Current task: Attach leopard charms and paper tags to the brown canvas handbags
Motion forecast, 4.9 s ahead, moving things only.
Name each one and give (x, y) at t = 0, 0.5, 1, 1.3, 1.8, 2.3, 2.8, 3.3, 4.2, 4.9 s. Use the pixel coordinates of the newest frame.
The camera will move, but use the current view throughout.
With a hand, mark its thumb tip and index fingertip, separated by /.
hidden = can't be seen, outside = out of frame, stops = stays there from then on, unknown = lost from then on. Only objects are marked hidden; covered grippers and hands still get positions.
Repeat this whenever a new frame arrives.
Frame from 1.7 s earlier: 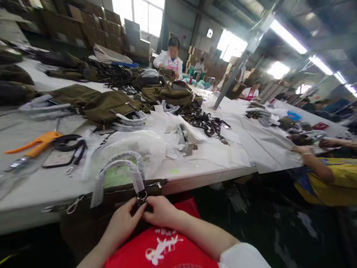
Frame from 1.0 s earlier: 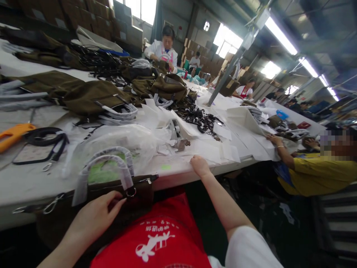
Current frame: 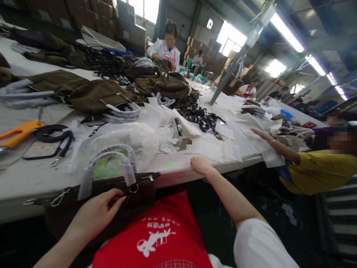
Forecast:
brown canvas handbag: (94, 205) (97, 204) (93, 212) (95, 210) (99, 208) (102, 203) (102, 203) (102, 202) (101, 201) (97, 204)
leopard charm: hidden hidden hidden hidden hidden (136, 202) (134, 209) (130, 211) (132, 205) (128, 206)
left hand: (125, 198)/(124, 198) (143, 197)/(144, 187) (143, 196)/(140, 209) unknown
right hand: (193, 164)/(191, 165) (172, 170)/(176, 172) (163, 177)/(161, 178) unknown

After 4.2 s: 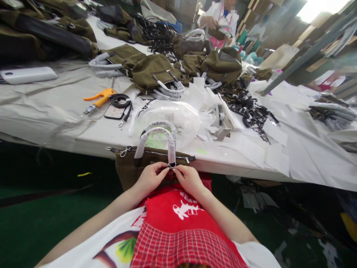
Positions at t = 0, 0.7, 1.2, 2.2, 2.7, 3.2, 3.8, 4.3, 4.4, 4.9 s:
left hand: (170, 169)/(172, 169) (168, 165)/(167, 172) (171, 170)/(170, 173) (169, 167)/(171, 170) (161, 156)/(161, 159) (165, 167)/(167, 168) (168, 168)/(173, 162) (168, 165)/(166, 161) (171, 168)/(172, 167) (173, 162)/(172, 166)
right hand: (175, 171)/(171, 173) (172, 171)/(170, 166) (174, 167)/(172, 167) (172, 169)/(172, 171) (174, 169)/(172, 165) (173, 172)/(172, 171) (171, 166)/(170, 169) (176, 164)/(176, 167) (174, 166)/(175, 169) (183, 169)/(183, 165)

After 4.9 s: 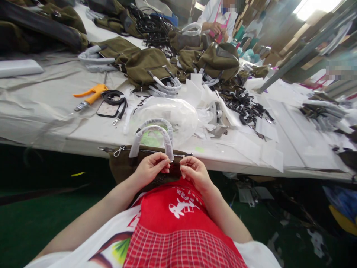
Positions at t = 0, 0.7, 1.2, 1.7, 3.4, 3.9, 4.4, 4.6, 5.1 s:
brown canvas handbag: (144, 164) (143, 162) (143, 161) (143, 161) hidden hidden (149, 172) (144, 177) (134, 172)
leopard charm: (162, 179) hidden hidden (168, 179) hidden hidden (161, 150) (160, 146) (157, 162)
white wrapping paper sheet: (245, 146) (245, 146) (245, 146) (245, 146) (265, 145) (291, 145) (239, 199) (181, 203) (146, 204)
left hand: (170, 161)/(169, 165) (175, 174)/(176, 181) (174, 176)/(172, 183) (169, 170)/(170, 174) unknown
right hand: (180, 168)/(180, 164) (177, 177)/(173, 177) (174, 179)/(175, 182) (174, 175)/(172, 175) (255, 156)/(258, 155) (290, 143)/(287, 145) (198, 162)/(196, 163) (179, 161)/(181, 162) (164, 149)/(162, 153)

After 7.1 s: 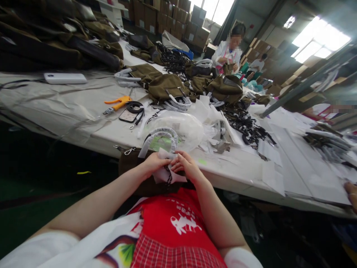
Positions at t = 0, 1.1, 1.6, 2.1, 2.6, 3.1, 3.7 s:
leopard charm: (169, 176) (148, 180) hidden hidden hidden hidden hidden
white wrapping paper sheet: (166, 168) (149, 176) (151, 173) (153, 177) (155, 174) (155, 172) (156, 171)
left hand: (174, 162)/(173, 159) (166, 156)/(166, 156) (162, 154)/(165, 147) (163, 161)/(167, 146) (170, 155)/(169, 158) unknown
right hand: (178, 154)/(175, 153) (165, 152)/(167, 163) unknown

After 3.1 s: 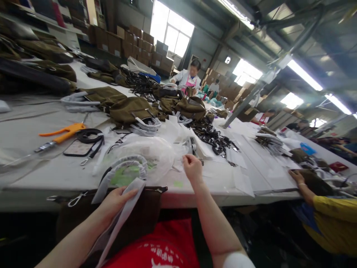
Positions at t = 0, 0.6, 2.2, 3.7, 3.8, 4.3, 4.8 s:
white wrapping paper sheet: (117, 220) (118, 218) (107, 229) (116, 226) (117, 227) (113, 222) (120, 214)
right hand: (183, 158)/(182, 160) (200, 156)/(199, 159) (126, 211)/(128, 218) (131, 194)/(131, 214) (130, 195)/(129, 213) (179, 165)/(178, 168) (197, 154)/(199, 158)

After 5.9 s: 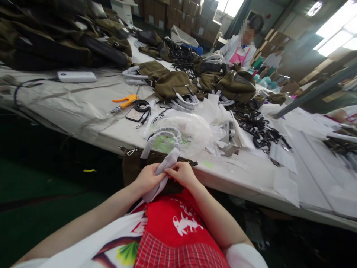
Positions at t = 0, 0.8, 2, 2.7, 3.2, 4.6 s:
white wrapping paper sheet: (162, 174) (153, 176) (148, 171) (156, 172) (160, 173) (170, 173)
left hand: (170, 173)/(168, 172) (147, 177)/(151, 168) (135, 187)/(140, 189) unknown
right hand: (164, 170)/(171, 176) (155, 176)/(155, 183) (149, 167)/(146, 173) (232, 146)/(230, 147) (237, 139)/(237, 143) (169, 181)/(174, 187)

